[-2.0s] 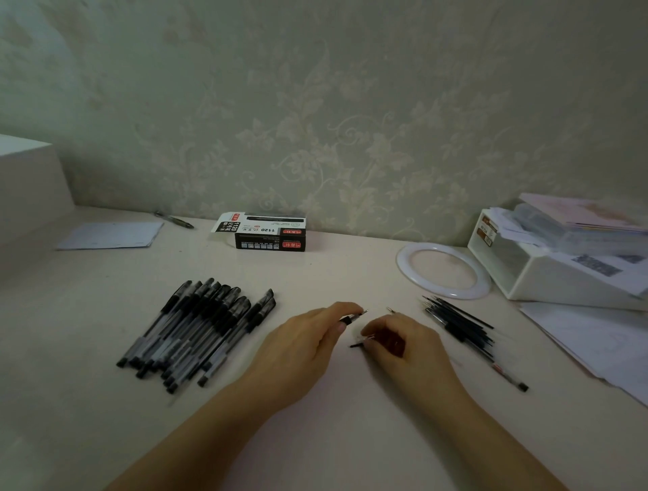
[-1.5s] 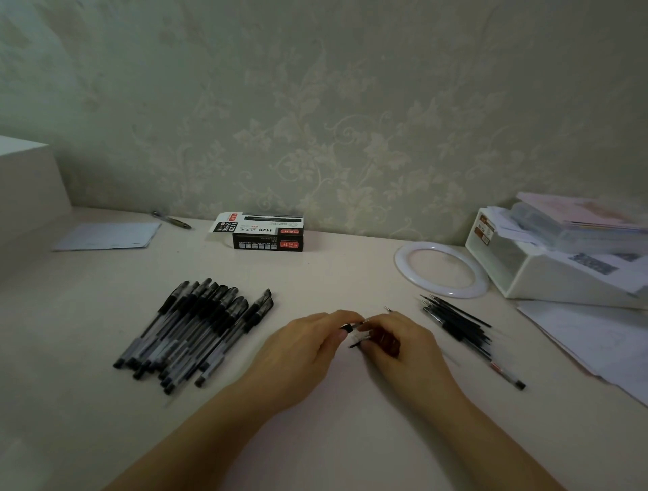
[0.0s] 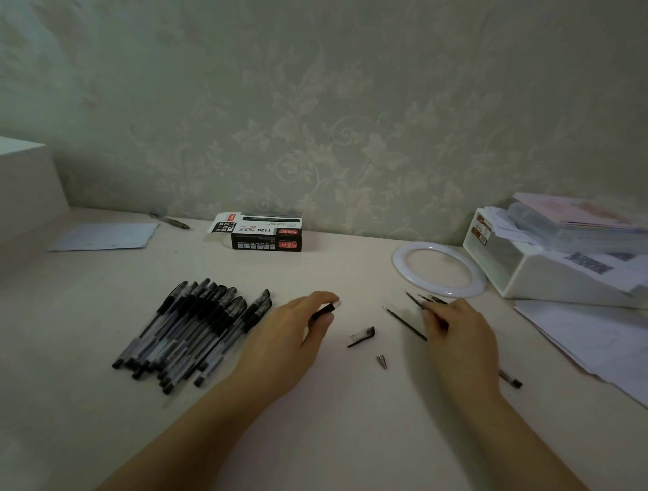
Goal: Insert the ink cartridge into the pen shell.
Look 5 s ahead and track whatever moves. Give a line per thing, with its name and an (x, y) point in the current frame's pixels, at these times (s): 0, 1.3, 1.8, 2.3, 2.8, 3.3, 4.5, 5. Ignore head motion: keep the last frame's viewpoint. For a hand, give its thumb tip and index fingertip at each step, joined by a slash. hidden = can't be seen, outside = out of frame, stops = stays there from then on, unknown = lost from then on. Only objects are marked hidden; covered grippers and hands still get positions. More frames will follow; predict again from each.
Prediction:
black gel pen with clear barrel: (321, 312) (340, 317) (338, 326) (338, 327) (338, 323) (335, 324) (339, 339) (338, 336)
silver pen tip cone: (382, 361) (382, 361) (382, 361) (382, 361) (382, 361) hidden (364, 339) (362, 335)
thin black ink refill: (418, 303) hidden hidden hidden hidden (402, 320) stops
thin black ink refill: hidden (362, 319) (395, 305) (413, 299) (371, 305) (357, 313) hidden hidden
left hand: (332, 311)/(342, 295) (357, 324)/(349, 324) (354, 328)/(353, 324) (351, 327)/(361, 314) (349, 325)/(357, 307) (344, 323)/(364, 306) (356, 340)/(363, 334) (353, 337)/(359, 331)
right hand: (431, 311)/(423, 311) (363, 318)/(357, 324) (378, 310)/(369, 314) (401, 296)/(389, 305) (357, 341)/(377, 337) (369, 353)/(375, 348) (364, 320)/(376, 353) (363, 321)/(376, 351)

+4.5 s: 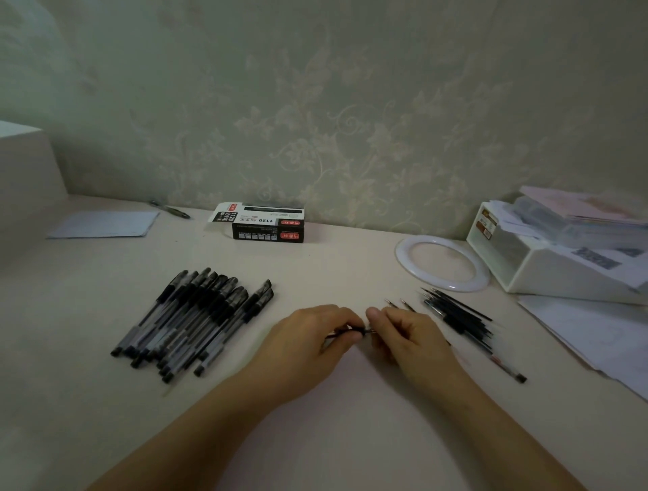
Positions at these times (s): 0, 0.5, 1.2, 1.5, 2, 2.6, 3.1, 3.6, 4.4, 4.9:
black gel pen with clear barrel: (342, 330) (341, 327) (347, 329) (327, 310) (326, 322) (334, 332) (334, 334) (304, 300) (256, 328) (256, 328)
pen cap with black clip: (363, 329) (363, 329) (363, 329) (363, 329) (361, 326) (358, 332) (354, 337) (320, 290) hidden hidden
silver pen tip cone: (368, 331) (365, 327) (366, 330) (350, 305) (350, 322) hidden hidden hidden hidden hidden
black gel pen with clear barrel: (479, 343) (479, 343) (479, 343) (479, 343) (479, 343) (479, 343) (479, 343) (479, 343) (448, 316) (454, 297)
pen cap with black clip: (433, 308) (433, 308) (433, 308) (433, 308) (433, 308) (433, 308) (433, 308) (432, 309) (431, 310) (431, 277)
left hand: (359, 331)/(366, 326) (356, 328)/(362, 323) (359, 330)/(361, 326) (339, 310)/(341, 310) (338, 321)/(344, 320) (348, 332)/(353, 329) (349, 335)/(356, 335) (308, 298)/(305, 295) (311, 309)/(317, 306) (324, 313)/(332, 312)
right hand: (368, 311)/(379, 345) (366, 312)/(379, 343) (362, 314)/(386, 346) (372, 318)/(366, 308) (367, 331)/(364, 326) (360, 339)/(358, 328) (359, 342)/(357, 332) (398, 310)/(395, 305) (438, 316)/(444, 317) (437, 287)/(440, 290)

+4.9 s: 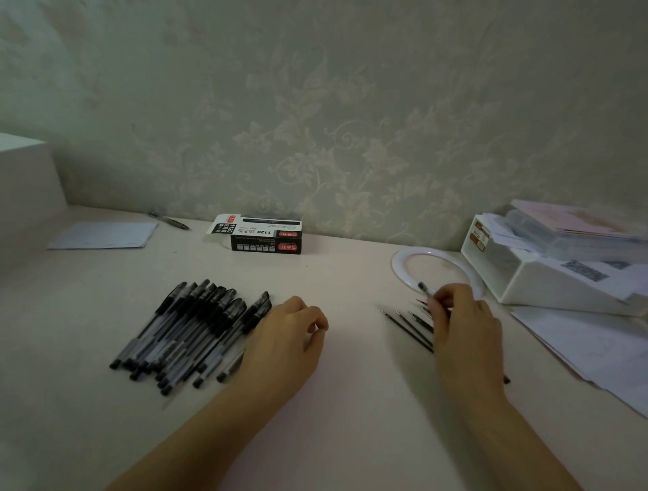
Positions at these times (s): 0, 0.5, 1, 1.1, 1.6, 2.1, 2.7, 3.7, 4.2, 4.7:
black gel pen with clear barrel: (446, 312) (395, 337) (341, 327) (340, 331) (321, 320) (331, 324) (341, 334) stops
pen cap with black clip: (425, 290) (405, 288) (365, 321) (369, 323) (374, 310) (357, 334) hidden hidden hidden hidden
silver pen tip cone: hidden hidden hidden hidden (331, 309) (342, 319) (353, 332) stops
left hand: (321, 325)/(329, 324) (353, 332)/(348, 336) (344, 335)/(355, 329) (352, 337)/(357, 338) (343, 318)/(301, 338) (332, 324)/(327, 328) (350, 338)/(346, 331) (346, 332)/(348, 342) stops
right hand: (431, 299)/(434, 302) (405, 296)/(389, 294) (356, 325)/(351, 323) (355, 324)/(353, 329) (381, 311)/(381, 319) (364, 340)/(365, 338) (357, 326)/(356, 328) (355, 335)/(353, 331) (355, 332)/(355, 323) (355, 329)/(357, 325)

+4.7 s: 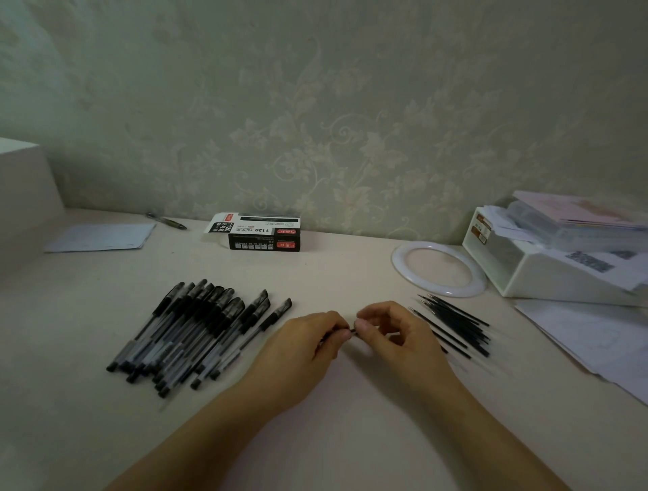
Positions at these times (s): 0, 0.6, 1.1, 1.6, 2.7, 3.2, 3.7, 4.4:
black gel pen with clear barrel: (334, 331) (339, 324) (343, 328) (340, 321) (340, 324) (340, 323) (312, 313) (231, 313)
silver pen tip cone: (355, 329) hidden hidden hidden (377, 331) stops
thin black ink refill: hidden (353, 323) (359, 327) (353, 318) (440, 274) hidden hidden (391, 365)
left hand: (348, 330)/(349, 339) (342, 324)/(360, 318) (341, 328)/(359, 324) (343, 321)/(359, 313) (346, 324)/(358, 315) (343, 324)/(356, 317) (325, 314)/(325, 296) (239, 319)/(236, 322)
right hand: (355, 326)/(357, 322) (362, 319)/(363, 321) (378, 328)/(375, 328) (363, 317)/(357, 320) (442, 285)/(422, 278) (410, 319)/(413, 309) (396, 323)/(395, 301) (396, 326)/(390, 308)

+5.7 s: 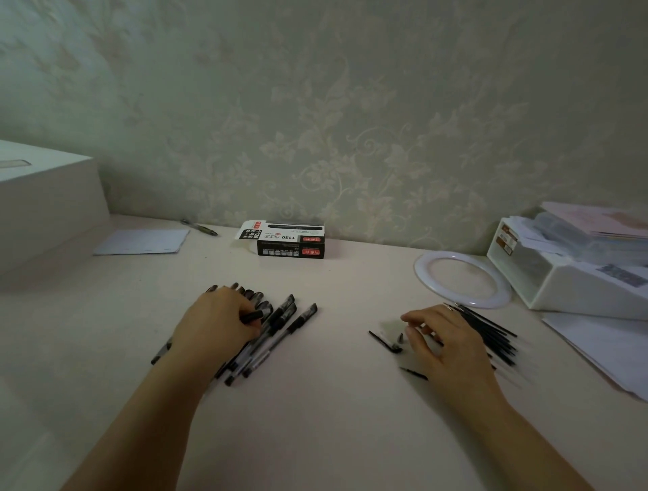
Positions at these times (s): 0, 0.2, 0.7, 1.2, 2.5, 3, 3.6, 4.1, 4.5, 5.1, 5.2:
black gel pen with clear barrel: (251, 316) (257, 316) (238, 313) (252, 321) (335, 316) (350, 336) (356, 339) (356, 338) (360, 339) (348, 333) (346, 333)
thin black ink refill: hidden hidden hidden (238, 364) (367, 331) (426, 299) (428, 310) (425, 312) (400, 320) (368, 323) (368, 322)
capped black gel pen: (261, 342) (267, 345) (275, 347) stops
capped black gel pen: (265, 326) (269, 334) (273, 337) stops
left hand: (255, 323)/(254, 327) (260, 319)/(257, 330) (251, 333)/(245, 330) (253, 331)/(246, 339) (358, 317)/(361, 327) (367, 328)/(371, 340) (375, 333)/(386, 332) (375, 330)/(387, 331) (381, 334)/(384, 323) (366, 327)/(374, 321) (365, 327)/(373, 322)
right hand: (411, 331)/(404, 321) (410, 331)/(403, 320) (410, 333)/(403, 323) (409, 334)/(402, 326) (382, 336)/(368, 332) (417, 307)/(412, 315) (419, 308)/(410, 315) (420, 308)/(410, 314) (381, 328)/(375, 332) (403, 328)/(407, 318) (393, 337)/(392, 329)

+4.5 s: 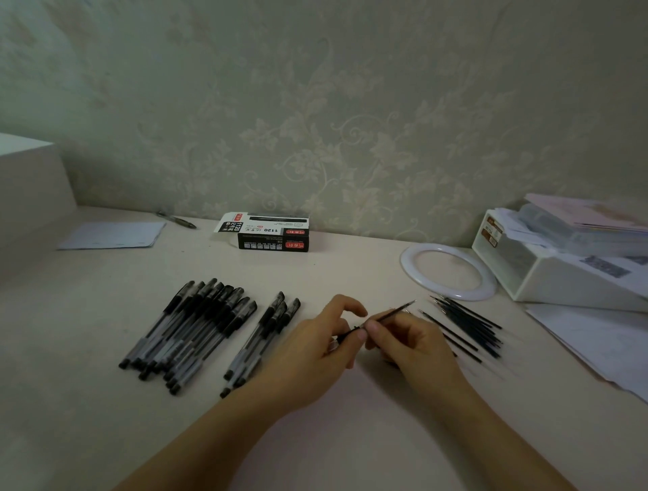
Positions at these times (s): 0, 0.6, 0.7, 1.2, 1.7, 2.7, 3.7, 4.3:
black gel pen with clear barrel: (344, 335) (332, 330) (331, 329) (335, 336) (335, 335) (343, 338) stops
silver pen tip cone: (386, 334) (386, 334) (383, 332) (368, 323) (369, 324) (364, 334) stops
thin black ink refill: (386, 315) (353, 318) (353, 318) hidden hidden hidden hidden hidden
left hand: (366, 330)/(370, 319) (351, 323)/(359, 316) (350, 323)/(359, 317) (355, 329)/(364, 327) (355, 329)/(365, 326) (359, 337)/(366, 335) stops
right hand: (367, 324)/(361, 328) (390, 322)/(393, 313) (379, 332)/(378, 324) (373, 325)/(367, 322) (375, 326)/(372, 323) (363, 333)/(366, 346) (367, 326)/(376, 353) (364, 332)/(370, 352)

